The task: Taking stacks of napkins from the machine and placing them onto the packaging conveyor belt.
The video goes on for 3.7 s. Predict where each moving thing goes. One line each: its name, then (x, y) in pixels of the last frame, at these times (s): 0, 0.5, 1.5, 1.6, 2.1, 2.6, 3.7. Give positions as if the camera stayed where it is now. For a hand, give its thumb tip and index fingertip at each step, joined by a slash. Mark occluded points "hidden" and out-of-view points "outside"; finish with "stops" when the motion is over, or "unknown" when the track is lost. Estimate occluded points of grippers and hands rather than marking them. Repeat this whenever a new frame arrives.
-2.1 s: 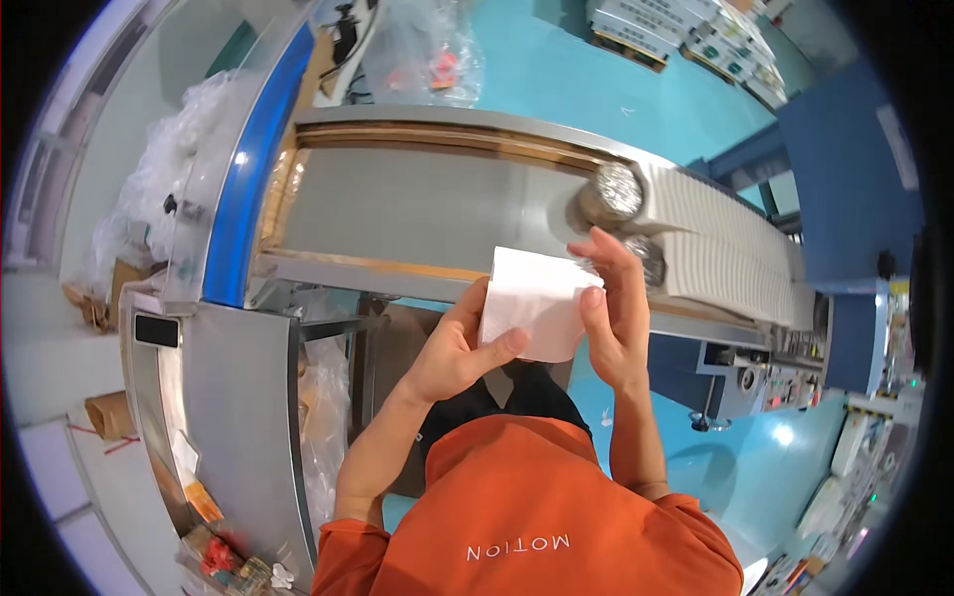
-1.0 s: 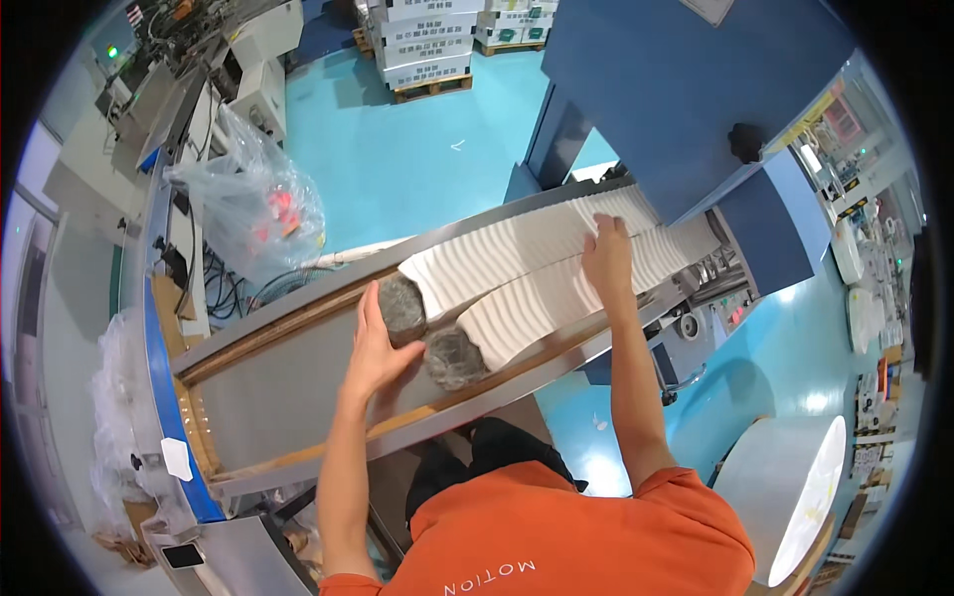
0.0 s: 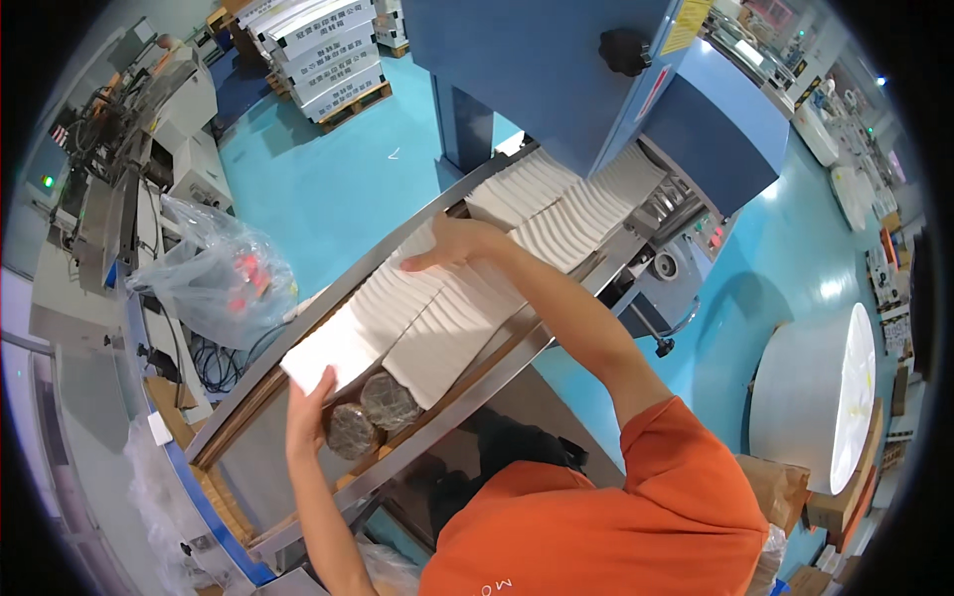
long row of white napkins: (373, 316) (395, 289) outside outside outside outside outside
left hand: (325, 368)/(309, 354) (351, 328)/(347, 310) outside outside outside outside outside
right hand: (412, 266)/(445, 217) (440, 244)/(473, 207) (290, 594)/(289, 574) (280, 591)/(289, 577) (275, 580)/(287, 582) (279, 590)/(285, 584) (278, 570)/(284, 567)

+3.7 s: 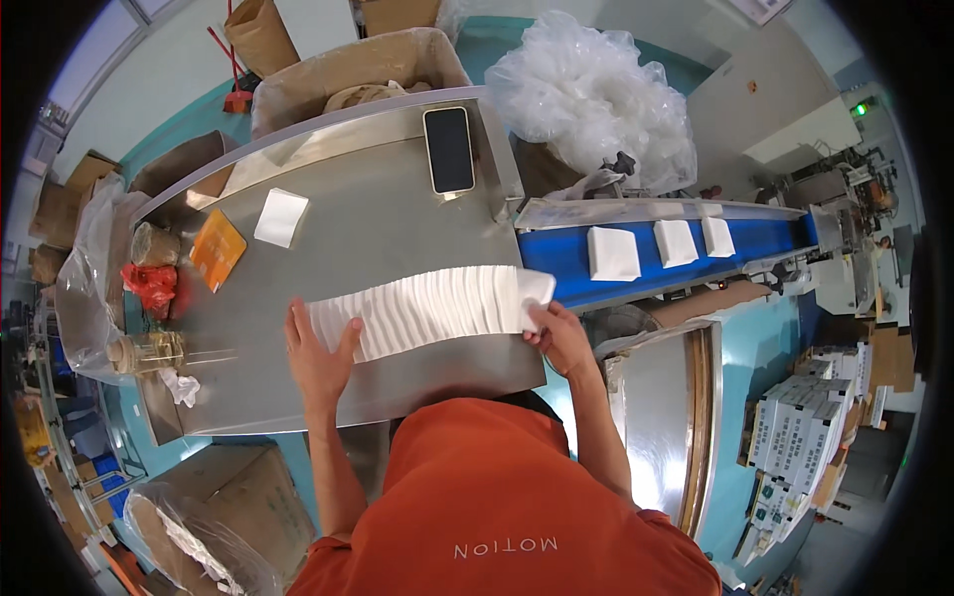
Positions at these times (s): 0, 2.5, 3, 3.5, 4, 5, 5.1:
long row of white napkins: (417, 307) (436, 308) (429, 308) (425, 312) (420, 319) (412, 278) (408, 279)
left hand: (353, 323)/(294, 296) (386, 322)/(321, 289) (377, 325)/(316, 292) (383, 326)/(321, 294) (390, 328)/(326, 295) (394, 289)/(364, 251) (394, 287)/(364, 250)
right hand: (533, 307)/(525, 305) (521, 309)/(521, 301) (521, 300)/(511, 301) (513, 312)/(505, 314) (504, 309)/(497, 311) (474, 264)/(465, 275) (451, 260)/(450, 273)

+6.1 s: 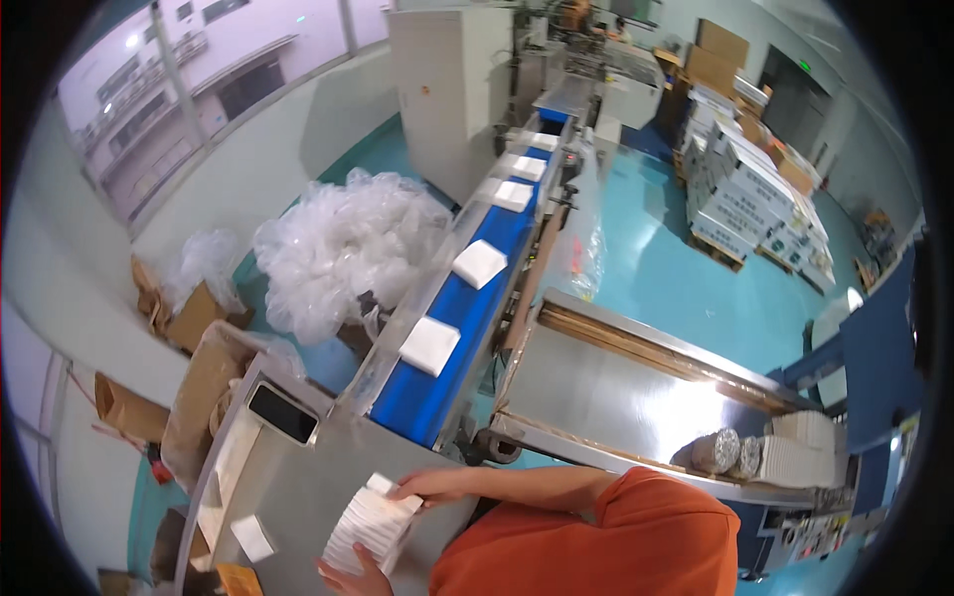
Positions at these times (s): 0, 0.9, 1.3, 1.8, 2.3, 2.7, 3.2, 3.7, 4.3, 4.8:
long row of white napkins: (370, 529) (372, 503) (379, 492) (378, 493) (380, 488) (368, 499) (375, 491) (377, 491) (389, 473) (389, 479)
white napkin stack: hidden hidden hidden hidden hidden (320, 523) (322, 478) (342, 379) stops
white napkin stack: hidden hidden hidden hidden hidden hidden hidden (398, 414) (427, 331) (427, 331)
left hand: (358, 545)/(315, 564) (393, 507)/(330, 518) (394, 502)/(332, 511) (401, 494)/(337, 499) (403, 490)/(348, 487) (397, 492)/(343, 492) (396, 489)/(342, 489) (401, 488)/(343, 488) (406, 486)/(355, 488) (409, 485)/(367, 484)
right hand: (387, 494)/(392, 503) (391, 469)/(399, 460) (402, 454)/(409, 447) (395, 461)/(404, 459) (394, 465)/(404, 463) (414, 457)/(420, 454) (412, 435)/(413, 441) (416, 426)/(416, 436) (397, 461)/(404, 453) (395, 467)/(403, 462)

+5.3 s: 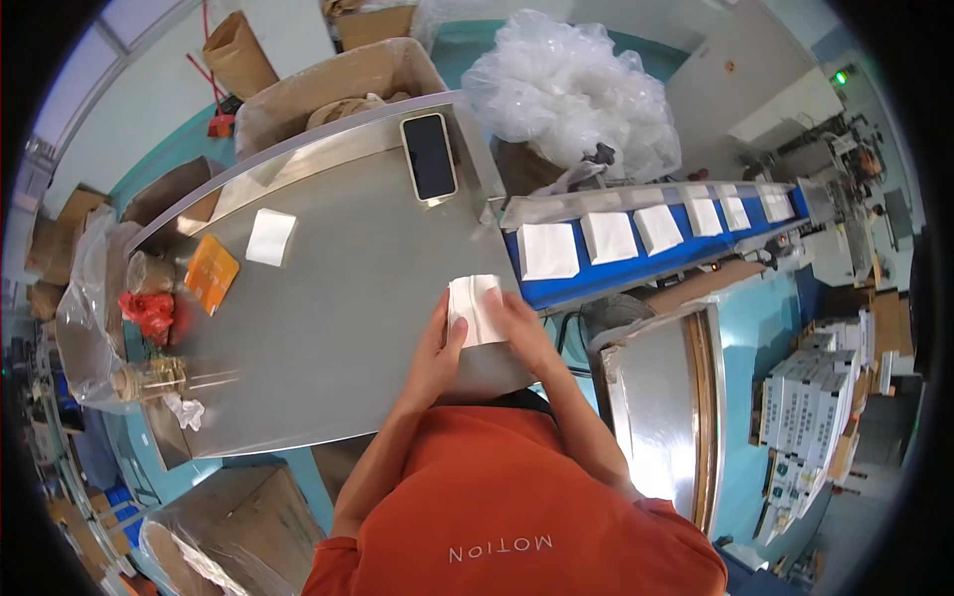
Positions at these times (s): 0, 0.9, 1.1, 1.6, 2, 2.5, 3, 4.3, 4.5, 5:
foil-wrapped cylindrical weight: hidden hidden (660, 524) (660, 524) (660, 524) (660, 524) (662, 521) (699, 592) outside hidden
short row of white napkins: hidden hidden hidden (689, 581) (689, 581) (685, 579) (683, 579) (705, 574) (723, 522) (480, 325)
left hand: (470, 323)/(447, 290) (410, 432)/(413, 425) (388, 448)/(396, 441) (416, 426)/(424, 421) (471, 471)/(462, 457) (543, 520)/(545, 520) (632, 523)/(667, 514) (696, 572)/(719, 564) (692, 516)/(721, 500) (448, 326)/(430, 302)
right hand: (492, 296)/(488, 300) (521, 326)/(511, 329) (475, 397)/(475, 397) (547, 466)/(547, 461) (676, 534)/(679, 538) (659, 551)/(666, 549) (671, 580)/(683, 593) (704, 570)/(710, 575) (706, 514)/(734, 508) (500, 331)/(541, 295)

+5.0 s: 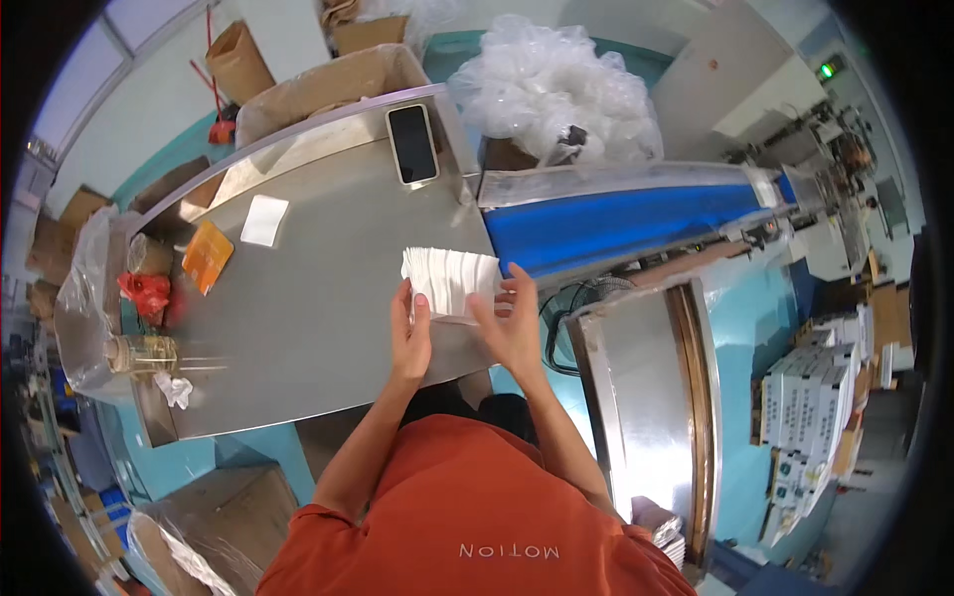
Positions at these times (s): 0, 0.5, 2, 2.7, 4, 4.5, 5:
short row of white napkins: (450, 283) (445, 273) (457, 265) (472, 267) hidden hidden hidden
long row of white napkins: outside outside outside outside outside (661, 593) (655, 580)
white napkin stack: hidden hidden (509, 261) (606, 205) hidden hidden hidden
left hand: (426, 297)/(411, 277) (448, 294)/(413, 274) (470, 289)/(438, 268) (464, 282)/(454, 263) (628, 505)/(658, 494) (661, 483)/(653, 480) (651, 511)/(655, 487)
right hand: (476, 301)/(516, 267) (484, 282)/(473, 283) (506, 269)/(499, 275) (495, 287)/(485, 292) (614, 525)/(631, 521) outside outside

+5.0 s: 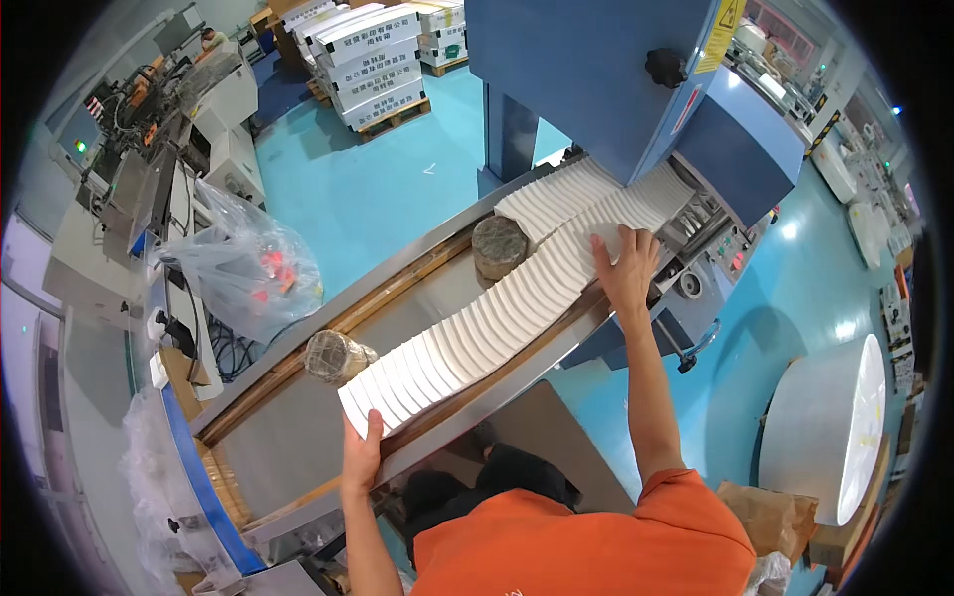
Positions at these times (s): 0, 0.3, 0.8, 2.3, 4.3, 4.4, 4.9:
long row of white napkins: (484, 331) (487, 330) (360, 409) outside outside outside outside
left hand: (372, 409)/(361, 392) (376, 410)/(364, 392) (297, 462)/(282, 448) outside outside outside outside
right hand: (597, 239)/(621, 227) (597, 237)/(615, 229) (450, 368)/(493, 317) (282, 586)/(270, 583) outside/(320, 592) outside/(320, 591) outside/(333, 570)

